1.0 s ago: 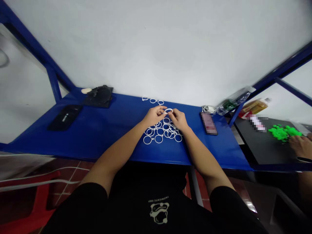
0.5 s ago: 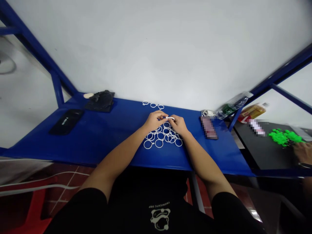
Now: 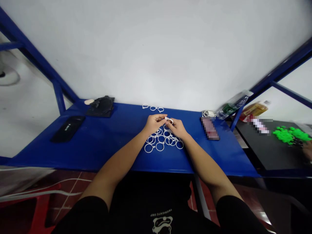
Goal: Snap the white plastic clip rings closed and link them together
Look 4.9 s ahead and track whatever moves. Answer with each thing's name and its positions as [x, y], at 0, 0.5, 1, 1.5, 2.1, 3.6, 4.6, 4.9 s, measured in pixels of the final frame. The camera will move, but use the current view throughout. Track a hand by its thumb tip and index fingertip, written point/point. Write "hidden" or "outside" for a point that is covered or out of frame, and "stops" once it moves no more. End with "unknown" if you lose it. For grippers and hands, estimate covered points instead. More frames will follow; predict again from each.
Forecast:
white plastic clip ring: [169, 121] [166, 123] [158, 113] [150, 113] hidden [147, 110] stops
white plastic clip ring: hidden hidden hidden [167, 128] [167, 127] [174, 117] [173, 119] [173, 121]
left hand: [166, 120]/[167, 116] [164, 122]/[164, 121] [158, 114]/[157, 113] [151, 114]/[152, 109] unknown
right hand: [166, 122]/[168, 127] [163, 124]/[165, 129] [167, 120]/[168, 118] [167, 128]/[164, 126] [167, 127]/[167, 129] [174, 118]/[172, 117] [174, 119]/[171, 114] [176, 119]/[172, 116]

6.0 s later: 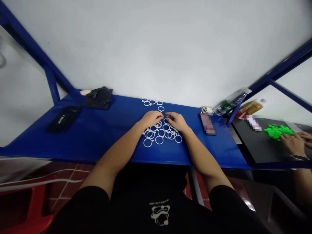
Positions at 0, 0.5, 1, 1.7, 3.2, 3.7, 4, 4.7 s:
white plastic clip ring: [162, 118] [164, 117] [166, 117] [166, 117] [146, 108] stops
white plastic clip ring: hidden hidden hidden hidden [168, 113] [167, 117] [168, 116] [155, 108]
left hand: [162, 117]/[164, 118] [165, 116]/[167, 116] [166, 118]/[164, 117] [166, 117]/[163, 118] [165, 115]/[164, 117] [166, 116]/[163, 120] [166, 117]/[166, 119] [158, 115]/[159, 112]
right hand: [167, 118]/[164, 114] [166, 116]/[163, 117] [168, 118]/[164, 119] [170, 117]/[166, 116] [170, 113]/[167, 112] [171, 116]/[168, 119] [172, 116]/[168, 119] [165, 121]/[162, 119]

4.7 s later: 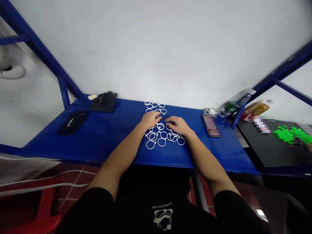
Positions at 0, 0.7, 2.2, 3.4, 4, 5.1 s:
white plastic clip ring: [169, 125] [169, 122] [168, 120] [138, 105] [138, 104] [143, 103]
white plastic clip ring: hidden hidden hidden [176, 124] [172, 117] [171, 116]
left hand: [160, 117]/[161, 115] [163, 117]/[164, 111] [168, 120]/[167, 121] [142, 106]/[140, 104] [146, 108]/[146, 107] [147, 108]/[143, 104]
right hand: [167, 124]/[164, 122] [174, 123]/[166, 120] [171, 119]/[167, 119] [174, 125]/[173, 121] [174, 119]/[169, 115] [172, 118]/[168, 113]

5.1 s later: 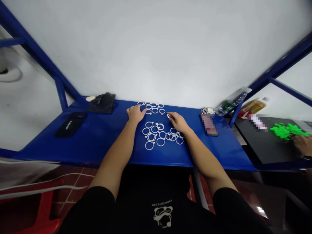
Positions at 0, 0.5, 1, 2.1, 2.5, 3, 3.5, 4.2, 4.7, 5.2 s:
white plastic clip ring: [169, 116] [166, 115] [166, 116] [154, 109] [159, 114] hidden hidden hidden [166, 110] [166, 110]
white plastic clip ring: [160, 127] [160, 127] [160, 127] [160, 127] [161, 123] [166, 117] [167, 116] [166, 115] [162, 111] [162, 111]
left hand: [145, 109]/[141, 105] [164, 115]/[165, 114] [164, 116]/[165, 119] [154, 112]/[155, 114] [156, 116]/[158, 114] [162, 116]/[166, 113] [165, 116]/[167, 113] [162, 116]/[166, 113] [161, 122]/[163, 122] [164, 120]/[166, 120]
right hand: [170, 118]/[166, 113] [167, 119]/[164, 119] [170, 116]/[168, 115] [164, 127]/[160, 125] [164, 126]/[163, 128] [168, 121]/[167, 122] [169, 120]/[167, 123] [169, 117]/[168, 120] [170, 118]/[168, 115] [165, 119]/[164, 120]

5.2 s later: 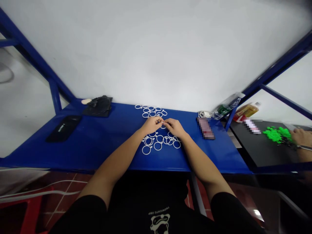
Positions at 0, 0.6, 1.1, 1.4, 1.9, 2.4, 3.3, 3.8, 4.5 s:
white plastic clip ring: [162, 124] [163, 122] [169, 120] [167, 114] stops
white plastic clip ring: hidden hidden [155, 131] [155, 132] [157, 127] [161, 122] [163, 122] [134, 110] [134, 111]
white plastic clip ring: hidden hidden hidden hidden hidden hidden hidden [171, 132] [165, 123]
left hand: [162, 123]/[163, 123] [159, 122]/[163, 121] [157, 131]/[159, 127] [159, 131]/[158, 128] [159, 125]/[158, 126] [160, 120]/[161, 121] [164, 122]/[164, 123] [140, 107]/[137, 110] [162, 123]/[167, 118]
right hand: [163, 122]/[162, 124] [163, 122]/[162, 123] [166, 121]/[165, 117] [163, 123]/[164, 116] [167, 121]/[166, 119] [164, 122]/[162, 121] [167, 123]/[164, 124] [171, 129]/[168, 128] [166, 120]/[165, 120]

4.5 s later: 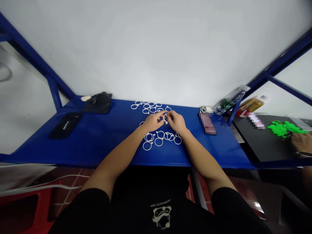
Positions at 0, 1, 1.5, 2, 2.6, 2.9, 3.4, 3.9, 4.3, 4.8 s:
white plastic clip ring: [166, 119] [164, 120] [166, 118] [138, 108] stops
white plastic clip ring: hidden hidden hidden [160, 135] [164, 118] [164, 118] [165, 120] [164, 119] [157, 113] [157, 114]
left hand: [163, 119]/[168, 113] [163, 117]/[162, 120] [165, 118]/[164, 121] [142, 107]/[139, 106] [162, 118]/[163, 119] [162, 118]/[163, 119] [165, 120]/[164, 122] [164, 118]/[162, 122] [156, 110]/[155, 113] [134, 107]/[131, 113]
right hand: [167, 116]/[166, 116] [166, 118]/[163, 118] [169, 119]/[164, 119] [158, 130]/[157, 127] [165, 116]/[164, 115] [165, 118]/[162, 116] [168, 120]/[166, 121] [168, 120]/[165, 120] [167, 120]/[161, 114] [153, 138]/[149, 133]

